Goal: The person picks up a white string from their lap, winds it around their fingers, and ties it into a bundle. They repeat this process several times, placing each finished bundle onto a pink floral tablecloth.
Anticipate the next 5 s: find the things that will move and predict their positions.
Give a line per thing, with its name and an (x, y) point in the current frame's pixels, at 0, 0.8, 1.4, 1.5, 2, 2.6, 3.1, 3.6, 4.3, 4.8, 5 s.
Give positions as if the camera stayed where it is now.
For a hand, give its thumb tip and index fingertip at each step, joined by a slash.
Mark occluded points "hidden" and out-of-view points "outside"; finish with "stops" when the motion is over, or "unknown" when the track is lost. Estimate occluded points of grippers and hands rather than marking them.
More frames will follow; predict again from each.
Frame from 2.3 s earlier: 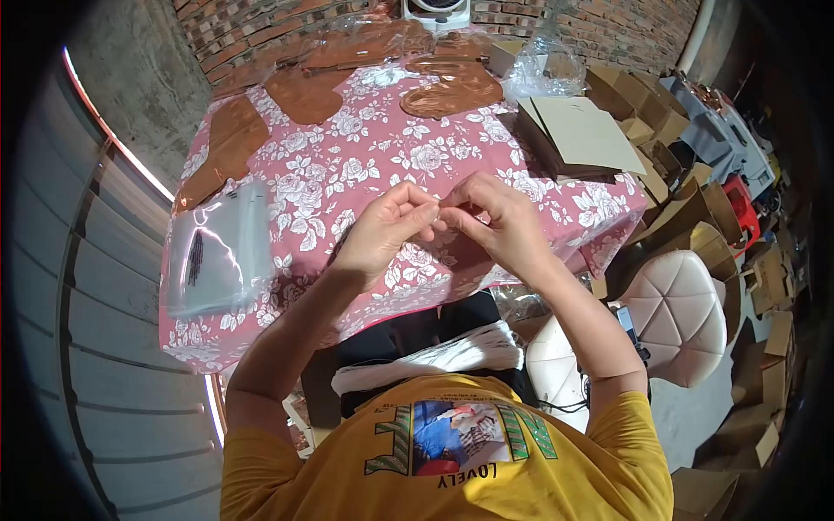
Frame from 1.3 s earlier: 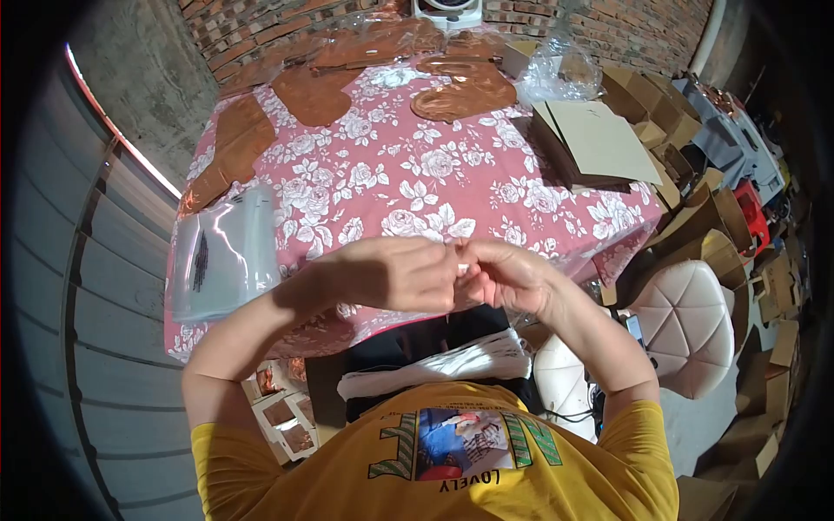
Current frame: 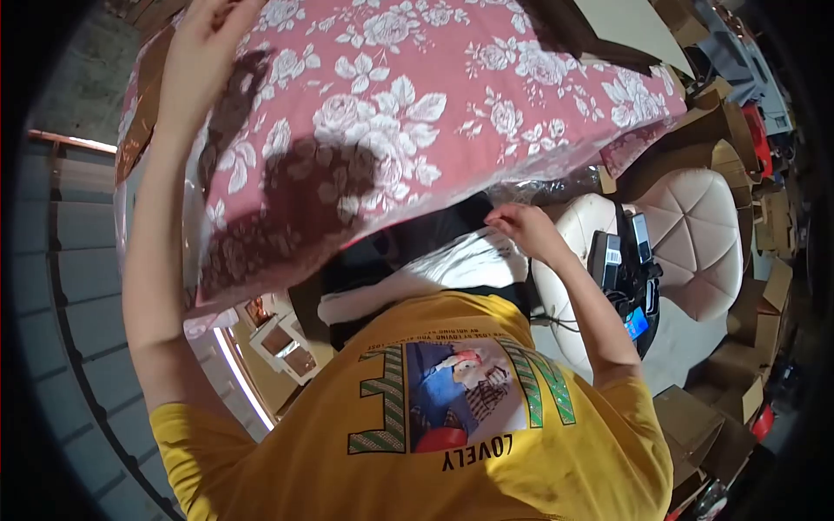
white string: hidden (435, 251) (438, 243) (440, 251) (401, 282) (352, 213) (337, 195) (296, 107) (311, 81) (225, 123) (195, 10)
left hand: outside (414, 256)/(415, 262) (421, 246)/(416, 247) (424, 257)/(422, 255) (366, 163)/(376, 158) (292, 39)/(343, 95) (291, 137)/(341, 138) (278, 47)/(307, 24) (293, 110)/(343, 71) (210, 75)/(264, 60) (108, 88)/(235, 18)
right hand: (498, 223)/(494, 220) (456, 245)/(459, 240) (455, 236)/(451, 230) (452, 242)/(435, 235) (433, 190)/(433, 227) outside/(299, 38) (392, 97)/(386, 149) (310, 186)/(336, 197) outside/(350, 35) (190, 78)/(248, 90) (240, 218)/(283, 184)

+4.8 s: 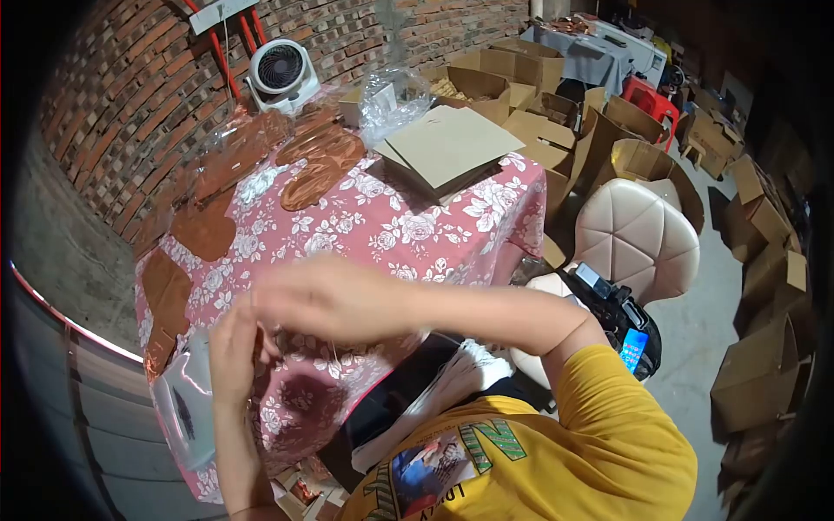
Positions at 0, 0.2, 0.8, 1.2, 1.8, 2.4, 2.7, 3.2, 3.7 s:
white string: (261, 326) (237, 283) (281, 315) (268, 314) (285, 317) (292, 304) (301, 307) (300, 319) (328, 319)
left hand: (241, 305)/(259, 293) (213, 311)/(242, 276) (235, 319)/(281, 297) (206, 325)/(278, 299) (250, 316)/(299, 307) (287, 312)/(301, 304) (295, 316)/(305, 315) (293, 301)/(326, 308) (322, 335)/(320, 328)
right hand: (268, 314)/(274, 314) (280, 348)/(290, 341) (280, 305)/(285, 304) (280, 281)/(291, 281) (274, 290)/(284, 292) (297, 290)/(303, 289) (305, 314)/(299, 305) (308, 309)/(311, 301) (321, 303)/(324, 306)

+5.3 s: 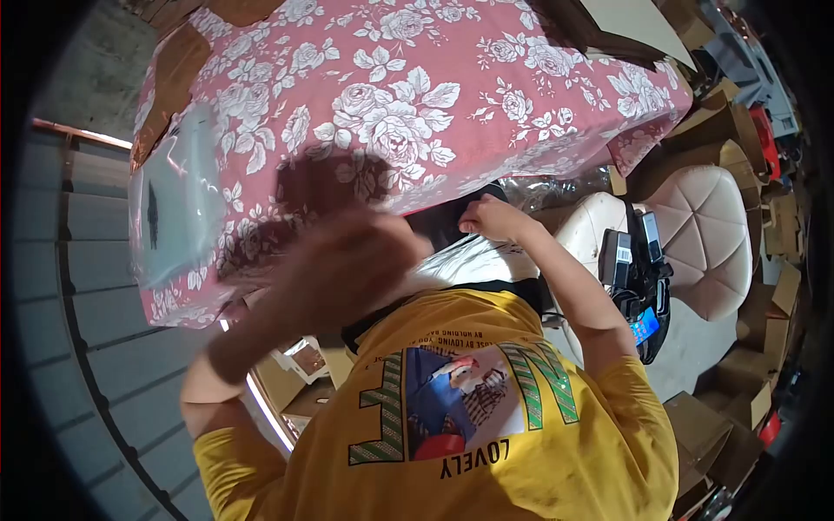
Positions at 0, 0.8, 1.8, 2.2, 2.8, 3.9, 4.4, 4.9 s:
white string: (453, 245) (429, 249) (314, 205) (407, 117) (452, 112) (341, 116) (302, 58) (309, 157)
left hand: (409, 268)/(418, 253) (480, 142)/(508, 169) (271, 42)/(335, 19) (385, 32)/(469, 37) (421, 137)/(455, 149) (317, 145)/(378, 99) (285, 106)/(334, 65) (286, 180)/(350, 139)
right hand: (465, 226)/(463, 222) (505, 152)/(497, 144) (350, 213)/(351, 233) (480, 65)/(496, 144) (495, 68)/(502, 126) (380, 21)/(368, 57) (340, 211)/(358, 209) (412, 44)/(401, 65)

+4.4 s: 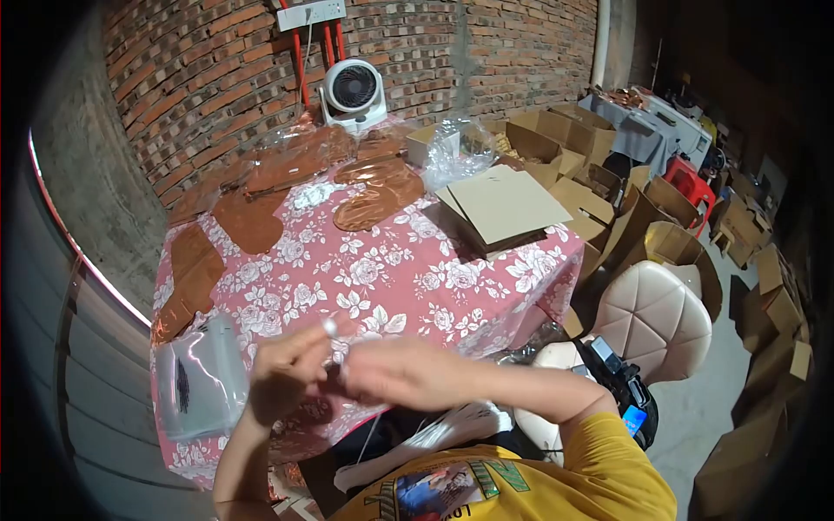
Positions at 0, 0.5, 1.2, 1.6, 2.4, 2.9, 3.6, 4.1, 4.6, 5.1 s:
white string: (330, 328) (339, 369) (322, 347) (322, 328) (327, 324) (335, 313) (358, 342) (349, 344) (385, 371) (292, 188)
left hand: (320, 345)/(338, 325) (327, 378)/(352, 361) (280, 331)/(335, 350) (289, 327)/(332, 324) (289, 318)/(340, 317) (333, 334)/(334, 311) (350, 349)/(356, 344) (325, 318)/(353, 326) (370, 388)/(364, 386) (294, 196)/(291, 197)
right hand: (357, 384)/(360, 386) (370, 330)/(368, 332) (353, 360)/(348, 348) (341, 340)/(345, 335) (340, 312)/(337, 325) (350, 317)/(342, 332) (361, 354)/(353, 337) (367, 348)/(364, 340) (380, 360)/(377, 357) (439, 376)/(416, 385)

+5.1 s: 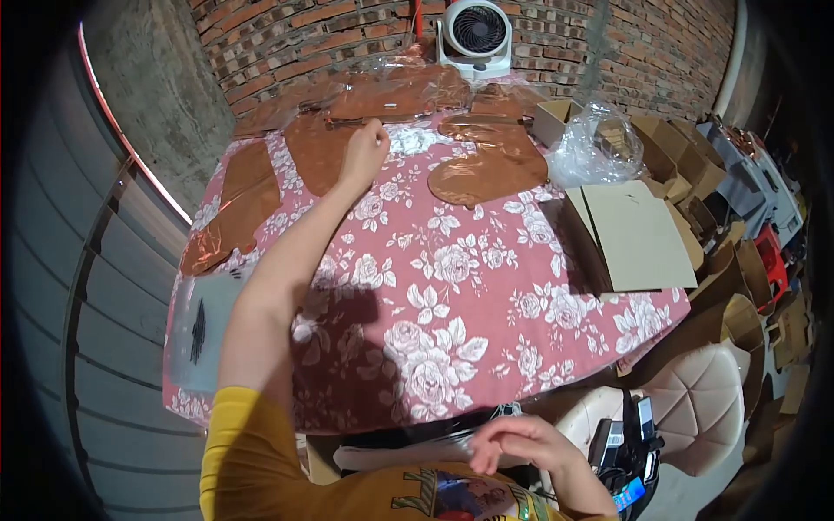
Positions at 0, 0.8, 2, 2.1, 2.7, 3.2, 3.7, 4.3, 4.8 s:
white string: hidden (467, 426) (409, 468) (406, 464) (395, 422) (391, 390) (397, 412) (328, 338) (350, 360)
left hand: (385, 139)/(381, 139) (398, 471)/(404, 466) (418, 384)/(451, 412) (414, 380)/(446, 408) (382, 435)/(403, 428) (375, 381)/(397, 359) (392, 412)/(417, 392) (329, 350)/(346, 310) (337, 379)/(364, 351)
right hand: (502, 443)/(472, 441) (493, 414)/(487, 409) (452, 421)/(441, 406) (453, 417)/(438, 398) (407, 401)/(405, 407) (391, 414)/(376, 416) (456, 406)/(444, 399) (394, 435)/(394, 420) (377, 425)/(383, 419)

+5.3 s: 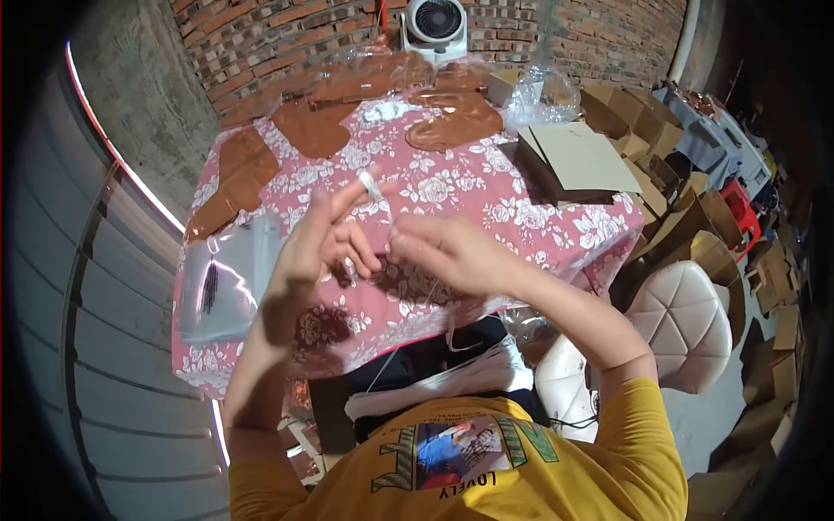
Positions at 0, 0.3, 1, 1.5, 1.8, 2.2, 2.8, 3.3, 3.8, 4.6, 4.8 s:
white string: (370, 185) (384, 181) (395, 227) (393, 218) (394, 213) (405, 224) (404, 223) (405, 213) (422, 238) (418, 229) (415, 242)
left hand: (322, 198)/(384, 207) (323, 182)/(390, 195) (329, 203)/(407, 221) (339, 209)/(393, 222) (340, 207)/(400, 212) (379, 224)/(406, 223) (395, 230)/(416, 230) (399, 223)/(420, 209) (410, 239)/(418, 230) (378, 206)/(412, 213) (404, 216)/(428, 239)
right hand: (405, 228)/(407, 236) (411, 223)/(410, 233) (418, 215)/(423, 219) (407, 236)/(411, 241) (408, 236)/(402, 245) (418, 217)/(421, 223) (425, 216)/(421, 228) (425, 227)/(411, 245) (433, 239)/(421, 227) (441, 236)/(439, 224) (442, 249)/(439, 238)

